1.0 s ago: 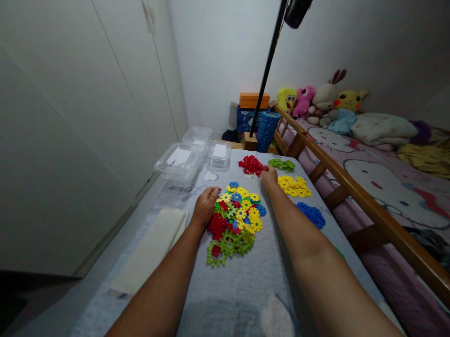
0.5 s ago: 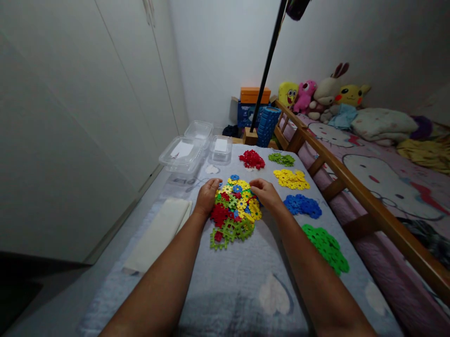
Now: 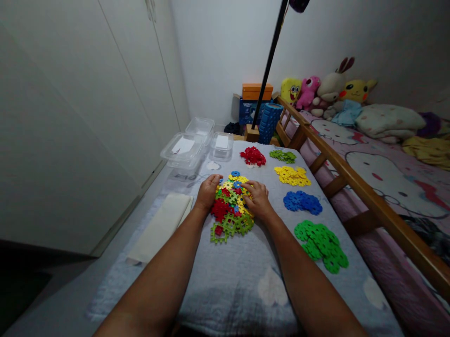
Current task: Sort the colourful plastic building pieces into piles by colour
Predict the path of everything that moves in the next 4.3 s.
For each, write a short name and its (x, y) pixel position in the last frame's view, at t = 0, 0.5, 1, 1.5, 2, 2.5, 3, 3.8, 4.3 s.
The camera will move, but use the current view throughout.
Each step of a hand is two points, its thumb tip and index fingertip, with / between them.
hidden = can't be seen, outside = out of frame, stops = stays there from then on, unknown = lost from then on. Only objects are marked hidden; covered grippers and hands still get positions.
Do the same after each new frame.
small red connector piece: (238, 191) (243, 189) (257, 171) hidden hidden hidden hidden hidden hidden
small red connector piece: hidden hidden hidden (255, 192) (255, 192) hidden hidden (246, 199) (254, 166)
right hand: (244, 196)/(239, 187) (245, 192)/(243, 189) (255, 173)/(255, 171) unknown

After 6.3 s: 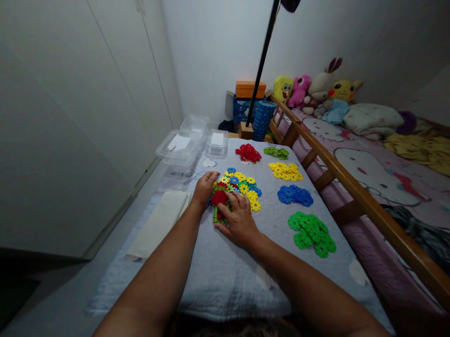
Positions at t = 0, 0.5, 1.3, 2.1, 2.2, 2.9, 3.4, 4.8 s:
bunch of lime green and red gears: (221, 203) (227, 189) (233, 191) (235, 189) (235, 189) (235, 189) (235, 189) hidden
lime green gear: hidden hidden (249, 199) (273, 165) (278, 162) (281, 152) (280, 152) hidden
left hand: (217, 172)/(221, 176) (224, 178)/(225, 178) (225, 181)/(221, 178) (224, 177)/(226, 179) (225, 177)/(226, 179) (226, 178)/(227, 179) (226, 178)/(227, 179) (219, 174)/(222, 176)
right hand: (216, 226)/(216, 206) (223, 198)/(225, 183) (245, 210)/(246, 192) (270, 170)/(274, 166) (274, 166)/(278, 162) (282, 153)/(283, 152) (284, 155)/(282, 151) (237, 203)/(238, 192)

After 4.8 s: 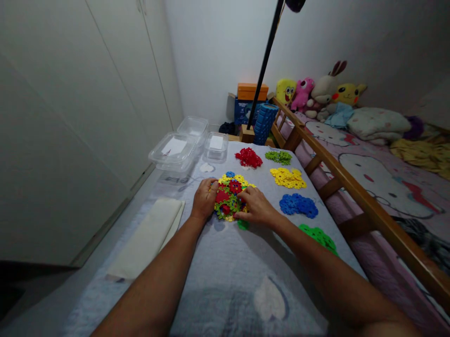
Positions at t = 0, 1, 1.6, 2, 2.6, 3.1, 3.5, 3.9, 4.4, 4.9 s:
lime green gear: (236, 203) (281, 158) (281, 155) (280, 155) hidden hidden hidden hidden hidden hidden
lime green gear: hidden (221, 214) (221, 214) (221, 214) (221, 214) (221, 214) (223, 211) (226, 212) (284, 165) (284, 161)
right hand: (236, 214)/(237, 201) (280, 162)/(279, 162) (286, 158)/(282, 156) (285, 158)/(282, 155) (254, 185)/(252, 185) (223, 223)/(225, 209) (229, 217)/(228, 208) (235, 211)/(233, 212) (284, 164)/(289, 163) unknown

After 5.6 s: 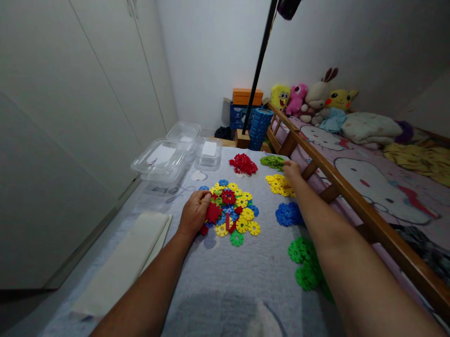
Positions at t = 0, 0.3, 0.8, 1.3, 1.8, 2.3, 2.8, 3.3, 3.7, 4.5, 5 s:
yellow snowflake disc: (242, 225) (242, 225) (242, 224) (245, 221) (248, 219) (294, 189) (295, 186) hidden hidden hidden hidden
yellow snowflake disc: hidden hidden hidden hidden hidden (250, 215) (250, 215) (249, 215) (245, 220) (278, 191) (293, 181)
left hand: (209, 194)/(212, 195) (206, 192)/(211, 194) (204, 191)/(211, 192) (200, 189)/(207, 190) (204, 192)/(210, 194) (205, 193)/(210, 195) (205, 194)/(209, 195) (203, 194)/(208, 196) (198, 192)/(206, 193) (201, 192)/(207, 193) (203, 193)/(208, 193)
right hand: (284, 168)/(281, 163) (271, 180)/(268, 175) (244, 221)/(238, 212) (249, 218)/(244, 207) (250, 215)/(245, 216) (296, 190)/(291, 192) (296, 189)/(292, 187) (251, 218)/(247, 211) (244, 226)/(240, 215) (279, 193)/(279, 193) (296, 183)/(296, 179)

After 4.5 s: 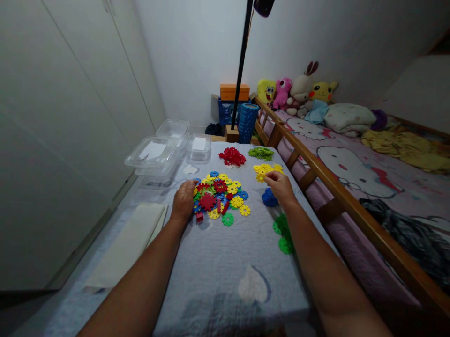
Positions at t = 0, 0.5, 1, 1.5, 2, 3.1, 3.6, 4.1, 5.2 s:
yellow snowflake disc: (262, 176) (277, 168) hidden hidden hidden hidden hidden hidden hidden
yellow snowflake disc: (238, 201) (238, 201) (238, 201) (238, 201) (235, 201) (243, 201) (277, 173) hidden hidden
right hand: (263, 178)/(263, 179) (280, 170)/(280, 167) unknown

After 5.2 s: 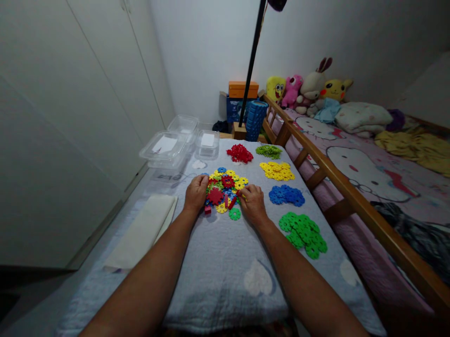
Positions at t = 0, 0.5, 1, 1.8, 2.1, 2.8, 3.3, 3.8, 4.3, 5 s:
small red connector piece: (239, 193) (246, 182) (249, 162) (248, 154) hidden hidden hidden hidden hidden hidden
red gear: (228, 182) (228, 182) (228, 182) (228, 182) (228, 182) (230, 175) (247, 154) (243, 154) hidden hidden
right hand: (240, 195)/(236, 195) (247, 185)/(243, 185) (250, 166)/(249, 164) (248, 159)/(245, 153) (243, 167)/(241, 166) (234, 173)/(232, 173) (250, 154)/(249, 151) (246, 155)/(243, 151) (237, 165)/(238, 157) (239, 165)/(238, 158)

